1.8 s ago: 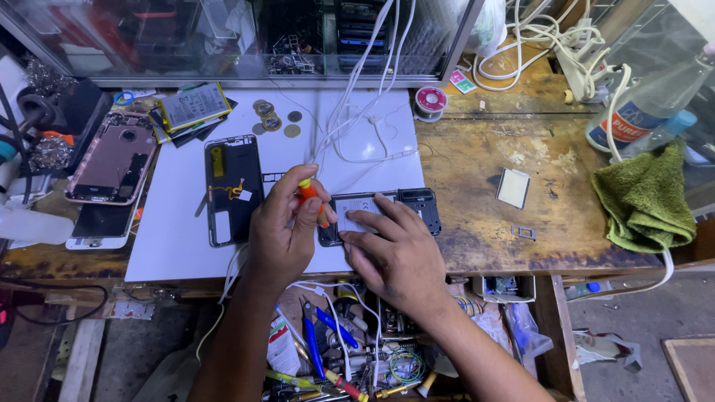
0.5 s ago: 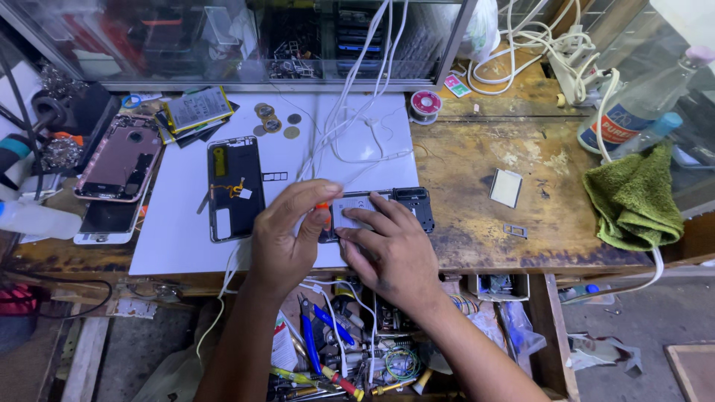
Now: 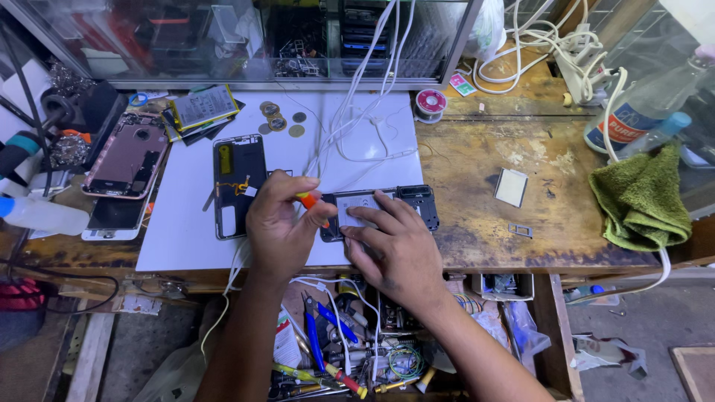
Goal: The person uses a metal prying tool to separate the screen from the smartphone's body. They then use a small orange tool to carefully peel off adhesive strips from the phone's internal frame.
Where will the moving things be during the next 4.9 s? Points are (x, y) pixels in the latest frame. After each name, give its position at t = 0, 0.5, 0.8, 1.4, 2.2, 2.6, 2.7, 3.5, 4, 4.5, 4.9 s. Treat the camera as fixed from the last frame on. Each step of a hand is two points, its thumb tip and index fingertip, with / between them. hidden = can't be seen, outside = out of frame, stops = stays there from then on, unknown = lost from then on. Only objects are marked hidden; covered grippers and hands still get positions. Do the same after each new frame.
orange screwdriver with yellow cap: (313, 207) (323, 210) (329, 203) (325, 209) (319, 208) (315, 206) (312, 205) stops
left hand: (330, 207)/(317, 178) (331, 212)/(327, 186) (339, 212)/(335, 182) (335, 215)/(328, 190) (335, 218)/(321, 182) (319, 211)/(312, 178) (316, 209)/(309, 175) (306, 203)/(296, 170) (308, 202)/(296, 170) (304, 200)/(293, 168) (310, 204)/(300, 174)

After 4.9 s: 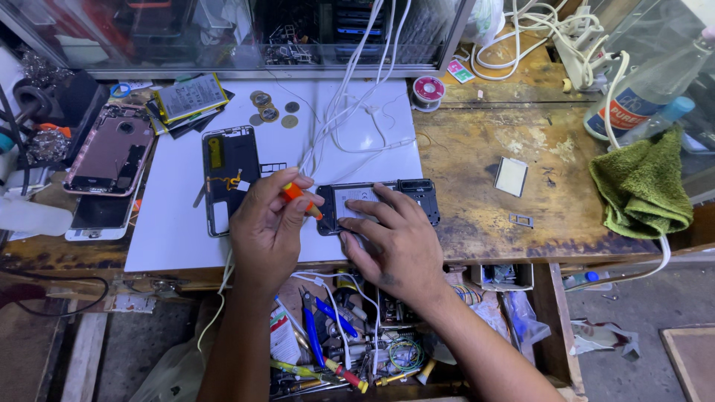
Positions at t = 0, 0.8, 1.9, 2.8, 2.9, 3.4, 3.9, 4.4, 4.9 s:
orange screwdriver with yellow cap: (302, 199) (292, 190) (292, 195) (312, 206) (318, 202) (295, 199) (419, 186) (364, 135) (350, 140)
bunch of white cables: (325, 130) (325, 130) (325, 130) (325, 130) (325, 130) (325, 130) (325, 130) (325, 130) (303, 156)
left hand: (305, 200)/(293, 169) (287, 184)/(278, 157) (291, 190)/(284, 161) (330, 214)/(312, 179) (337, 213)/(319, 178) (312, 205)/(307, 181) (261, 263)/(207, 222) (259, 293)/(205, 279) (232, 301)/(238, 292)
right hand: (346, 240)/(346, 223) (347, 240)/(347, 224) (349, 242)/(344, 225) (349, 235)/(342, 214) (349, 234)/(345, 215) (339, 246)/(353, 191) (401, 196)/(398, 193) (342, 151)/(342, 136) (332, 156)/(322, 145)

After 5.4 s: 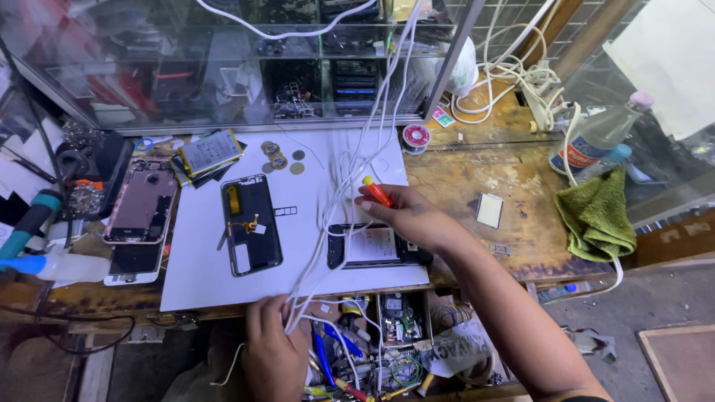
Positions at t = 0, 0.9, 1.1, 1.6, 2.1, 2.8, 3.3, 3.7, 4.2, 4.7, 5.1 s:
orange screwdriver with yellow cap: (379, 193) (433, 206) (481, 187) (539, 178) (547, 171) (552, 150) (405, 221) (315, 204) (312, 209) (323, 214) (334, 216)
bunch of white cables: (341, 197) (418, 212) (472, 204) (530, 183) (533, 178) (542, 161) (486, 170) stops
left hand: (290, 306)/(284, 294) (430, 379)/(417, 356) (488, 399)/(482, 379) (514, 317)/(510, 307) (519, 332)/(520, 325) (579, 316)/(551, 257) (391, 237)/(393, 198) (295, 200)/(302, 187) (319, 211)/(308, 187) (329, 215)/(328, 196) (340, 223)/(344, 203)
right hand: (364, 205)/(360, 193) (419, 227)/(398, 214) (466, 215)/(442, 200) (511, 192)/(509, 190) (523, 183)/(523, 185) (528, 167)/(546, 156) (410, 246)/(403, 229) (363, 236)/(334, 201) (355, 236)/(341, 216) (356, 231)/(342, 212) (359, 229)/(342, 209)

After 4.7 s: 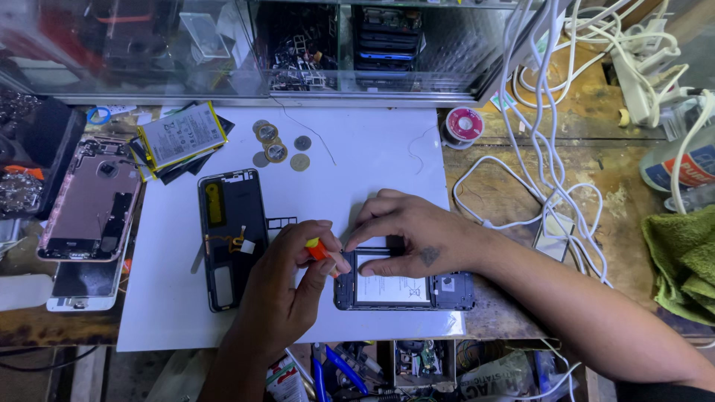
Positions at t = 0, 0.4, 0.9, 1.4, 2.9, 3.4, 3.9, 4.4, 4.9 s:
orange screwdriver with yellow cap: (323, 256) (338, 275) (333, 291) (336, 295) (328, 284) (338, 278) (302, 270) (310, 256) (322, 266)
left hand: (331, 258)/(331, 228) (345, 282)/(353, 258) (348, 294)/(342, 273) (332, 301)/(343, 280) (355, 302)/(347, 272) (337, 276)/(339, 252) (314, 268)/(301, 245) (323, 255)/(314, 234) (346, 265)/(328, 240)

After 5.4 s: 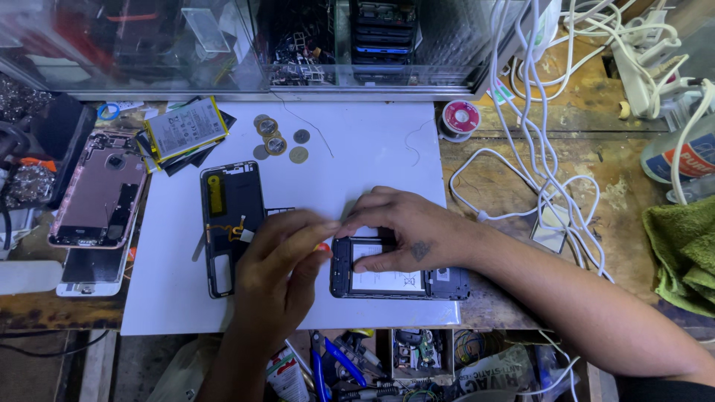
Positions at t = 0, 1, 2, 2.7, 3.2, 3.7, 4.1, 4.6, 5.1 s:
orange screwdriver with yellow cap: (322, 246) (328, 237) (328, 244) (320, 240) (325, 249) (318, 239) (317, 249) (301, 224) (304, 224)
left hand: (318, 253)/(324, 233) (324, 250)/(338, 218) (317, 250)/(329, 222) (311, 239)/(316, 217) (340, 269)/(324, 226) (325, 246)/(314, 217) (339, 264)/(319, 222) (303, 224)/(298, 199) (306, 222)/(304, 203)

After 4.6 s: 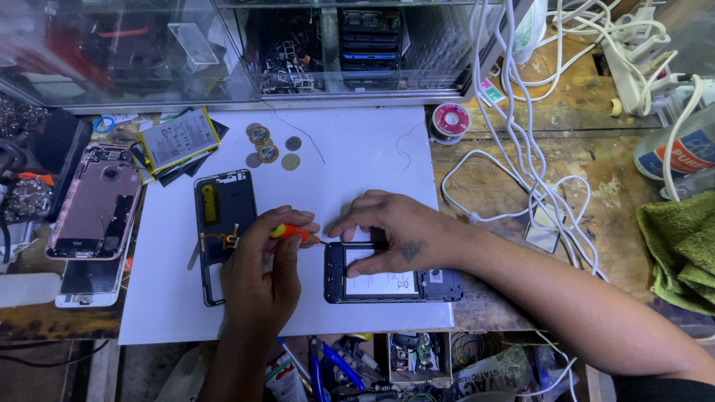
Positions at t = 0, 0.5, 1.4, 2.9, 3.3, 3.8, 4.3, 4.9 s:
orange screwdriver with yellow cap: (294, 233) (296, 233) (307, 237) (312, 240) (307, 237) (307, 241) (310, 238) (304, 231)
left hand: (295, 234)/(290, 208) (298, 232)/(297, 213) (309, 242)/(306, 213) (329, 246)/(308, 213) (296, 242)/(299, 213) (308, 245)/(301, 216) (303, 243)/(304, 218) (310, 239)/(296, 199)

